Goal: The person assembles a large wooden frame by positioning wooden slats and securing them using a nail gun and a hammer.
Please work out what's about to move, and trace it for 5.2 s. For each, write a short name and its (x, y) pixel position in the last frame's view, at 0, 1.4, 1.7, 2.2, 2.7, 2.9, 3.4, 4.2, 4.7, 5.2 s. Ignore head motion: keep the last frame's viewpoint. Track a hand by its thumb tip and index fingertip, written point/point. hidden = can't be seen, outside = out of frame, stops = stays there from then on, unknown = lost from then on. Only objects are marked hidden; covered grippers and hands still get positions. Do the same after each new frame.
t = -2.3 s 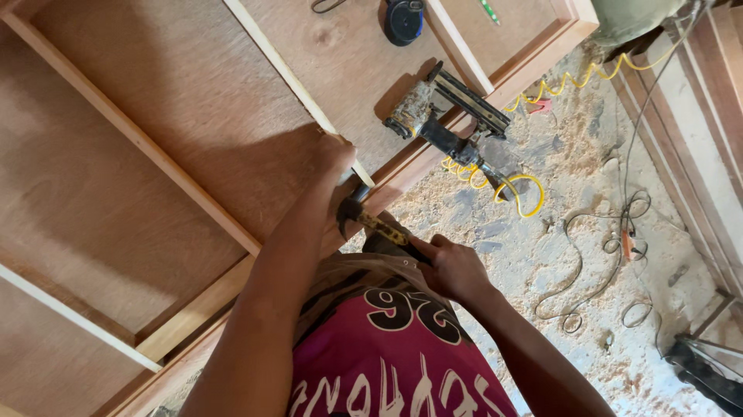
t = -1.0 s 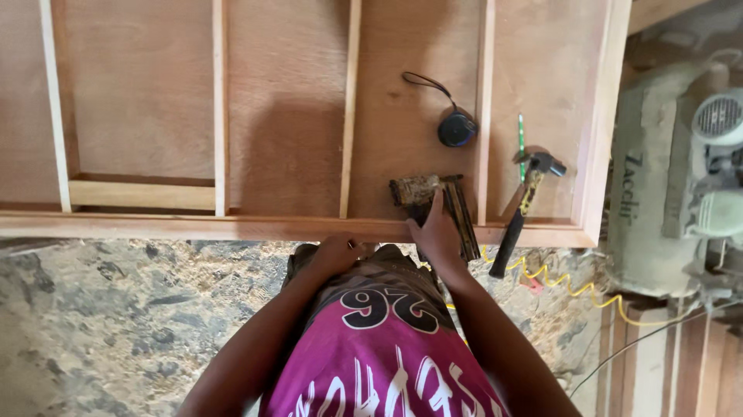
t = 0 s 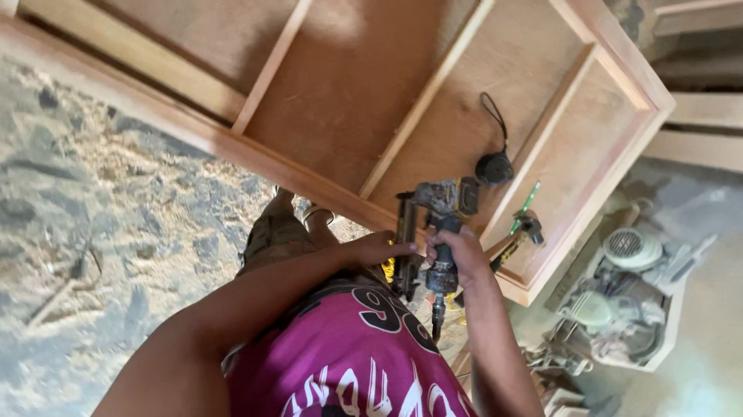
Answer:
pneumatic nail gun: (432, 232) (418, 216) (425, 219) (422, 226) (427, 206) (421, 177) (414, 165) (433, 179) (494, 199) (490, 200)
left hand: (413, 250)/(403, 246) (407, 240)/(403, 240) (408, 243)/(397, 245) (401, 247)/(386, 241) (420, 245)/(416, 235) (433, 220)/(433, 218) (438, 205)/(444, 211) (439, 218)/(431, 213) (387, 228)/(387, 221) (398, 175)/(393, 171)
right hand: (434, 236)/(432, 235) (418, 218)/(417, 222) (431, 221)/(425, 226) (438, 225)/(428, 220) (431, 207)/(424, 211) (414, 176)/(416, 184) (400, 153)/(406, 168) (428, 180)/(432, 189) (471, 207)/(501, 194) (531, 208)/(534, 211)

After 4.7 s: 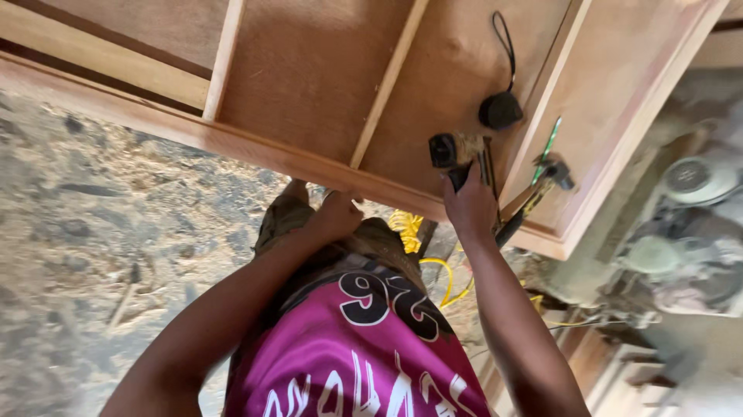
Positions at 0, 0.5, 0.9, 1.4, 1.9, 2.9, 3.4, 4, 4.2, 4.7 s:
claw hammer with yellow and black handle: (532, 203) (532, 203) (557, 196) (409, 244) (342, 223) (341, 219) (352, 222) (331, 250) (335, 243) (331, 255)
left hand: (359, 212)/(360, 205) (357, 155)/(351, 152) (358, 146)/(356, 148) (358, 152)/(356, 143) (370, 153)/(364, 135) (375, 156)/(368, 137) (358, 137)/(357, 131) (304, 176)/(340, 165) (314, 165)/(346, 150) (310, 169)/(345, 155)
right hand: (443, 179)/(476, 159) (513, 169)/(519, 172) (545, 189)/(546, 190) (429, 234)/(432, 221) (399, 215)/(410, 202) (408, 212)/(417, 198) (421, 209)/(425, 210) (421, 213)/(415, 198) (424, 203)/(424, 197) (422, 202)/(428, 197)

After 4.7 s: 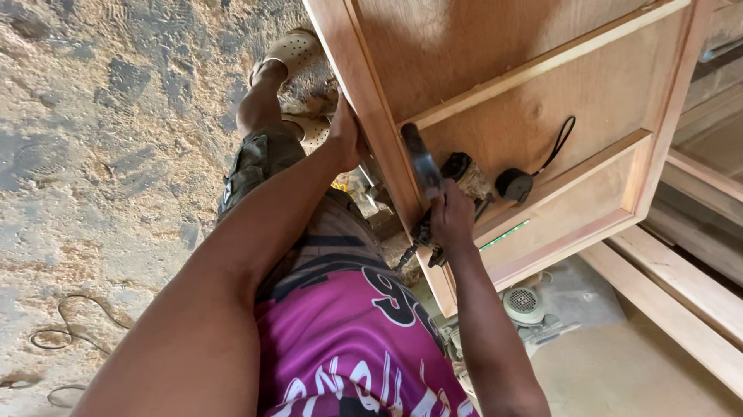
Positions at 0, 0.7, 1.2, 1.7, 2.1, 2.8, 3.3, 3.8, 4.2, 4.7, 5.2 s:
claw hammer with yellow and black handle: (433, 185) (441, 183) (433, 183) (477, 250) (431, 265) stops
pneumatic nail gun: (464, 191) (464, 191) (464, 191) (464, 191) (464, 191) (420, 233) (386, 280) (381, 284) (370, 290) (381, 292) (377, 289)
black and blue tape measure: (513, 184) (513, 184) (513, 184) (513, 184) (513, 184) (492, 168) (526, 57) outside stops
reddish wooden slat: (569, 180) (569, 180) (569, 180) (569, 180) (569, 180) (569, 180) (569, 180) (569, 180) (509, 143) (499, 171) (503, 178)
left hand: (343, 86)/(380, 101) (345, 78)/(382, 93) (337, 83)/(364, 101) (398, 152)/(392, 163) (426, 175)/(413, 180) (485, 179)/(516, 175) (522, 96)/(548, 78) (466, 205)/(482, 173) (442, 182)/(459, 156) (451, 204)/(466, 175) (444, 214)/(469, 188)
right hand: (435, 189)/(438, 189) (440, 184)/(442, 186) (435, 185)/(437, 183) (474, 250)/(467, 254) (464, 254)/(466, 253) (395, 246)/(432, 247) (375, 279)/(369, 282) (368, 288)/(361, 290) (356, 292)/(351, 293) (367, 297)/(364, 298) (364, 295)/(362, 295)

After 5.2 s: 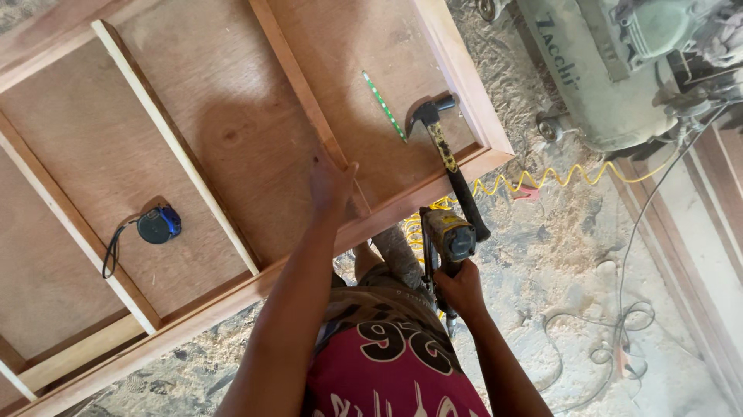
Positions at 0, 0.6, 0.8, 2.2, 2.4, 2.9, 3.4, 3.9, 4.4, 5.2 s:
claw hammer with yellow and black handle: (448, 160) (448, 160) (448, 160) (448, 160) (448, 160) (448, 160) (448, 160) (448, 160) (448, 160) (455, 178)
pneumatic nail gun: (448, 243) (446, 242) (447, 243) (425, 220) (421, 206) (418, 190) (424, 183) (422, 182) (369, 133) (210, 289)
reddish wooden slat: (306, 98) (309, 97) (307, 91) (288, 82) (287, 83) (287, 80) (294, 71) (290, 66) (291, 70) (297, 129)
left hand: (357, 165)/(320, 144) (349, 164)/(339, 143) (352, 163)/(342, 145) (331, 172)/(325, 164) (326, 173)/(319, 165) (299, 101)/(282, 104) (301, 66)/(271, 43) (294, 61)/(266, 45) (291, 80)/(263, 77) (210, 299)/(213, 292)
right hand: (437, 271)/(443, 268) (436, 269)/(442, 265) (435, 270)/(440, 266) (414, 249)/(423, 239) (408, 238)/(421, 228) (410, 221)/(418, 210) (414, 213)/(421, 206) (413, 215)/(424, 208) (375, 166)/(384, 134) (442, 192)/(461, 163)

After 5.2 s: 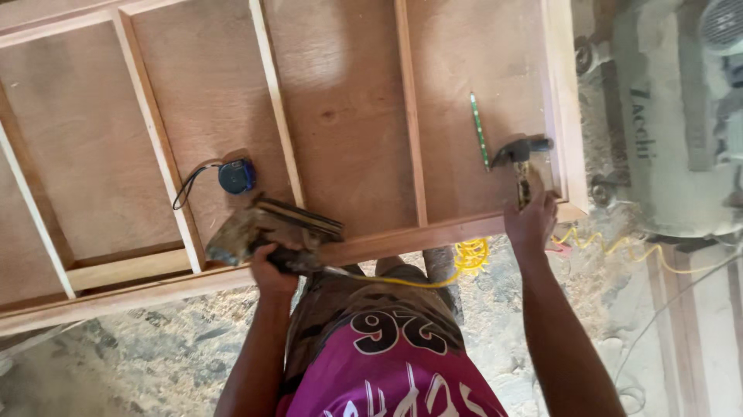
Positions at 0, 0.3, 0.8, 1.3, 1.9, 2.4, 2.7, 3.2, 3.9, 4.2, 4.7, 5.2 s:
claw hammer with yellow and black handle: (525, 191) (522, 186) (398, 260) (391, 259) (379, 270) (390, 257) (392, 259) (427, 263) (463, 56) (423, 3) outside outside
pneumatic nail gun: (276, 235) (261, 233) (235, 242) stops
reddish wooden slat: (410, 104) (410, 104) (410, 104) (387, 105) (387, 110) (386, 114) (384, 115) (390, 88) (402, 73) (402, 71) (403, 69) (405, 76)
left hand: (271, 245)/(275, 239) (256, 249)/(264, 234) (302, 196)/(296, 194) (405, 173)/(395, 185) (406, 178)/(392, 183) (406, 176)/(393, 183) (405, 176)/(392, 181) (416, 162)/(395, 178) (409, 80)/(401, 77) stops
right hand: (508, 202)/(534, 178) (509, 188)/(529, 185) (402, 274)/(405, 264) (383, 274)/(395, 269) (387, 280)/(397, 274) (383, 281)/(391, 274) (389, 281)/(396, 275) (431, 281)/(436, 265) (456, 73)/(456, 75) (424, 14)/(424, 17) (426, 20)/outside (415, 14)/outside

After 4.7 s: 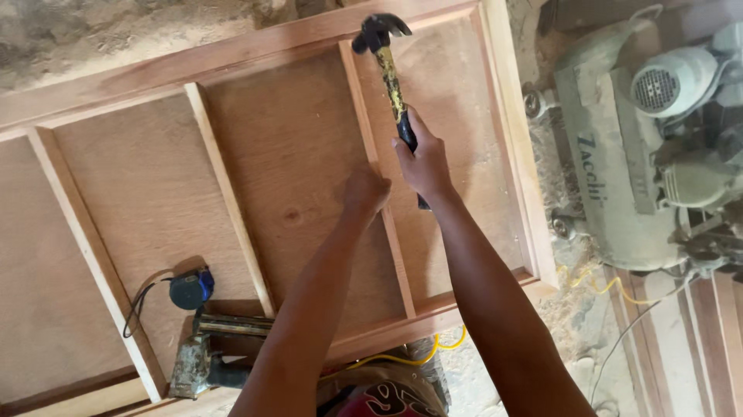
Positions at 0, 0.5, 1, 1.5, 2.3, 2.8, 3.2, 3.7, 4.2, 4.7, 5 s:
claw hammer with yellow and black handle: (397, 102) (376, 91) (378, 88) (372, 87) (382, 116) (509, 364) (487, 364) (481, 351) stops
reddish wooden slat: (377, 176) (380, 180) (380, 181) (380, 182) (382, 195) (394, 227) (396, 224) (399, 217) stops
left hand: (388, 181)/(374, 176) (386, 180)/(374, 173) (385, 179)/(375, 176) (383, 180)/(373, 175) (390, 190)/(375, 186) (421, 273)/(398, 275) (435, 312)/(425, 309) (433, 297)/(423, 293) (433, 289)/(422, 291) stops
right hand: (394, 138)/(405, 103) (382, 130)/(391, 94) (383, 128)/(394, 92) (381, 131)/(389, 94) (393, 159)/(401, 128) (510, 373)/(512, 394) (497, 378)/(495, 396) (490, 366)/(491, 380) stops

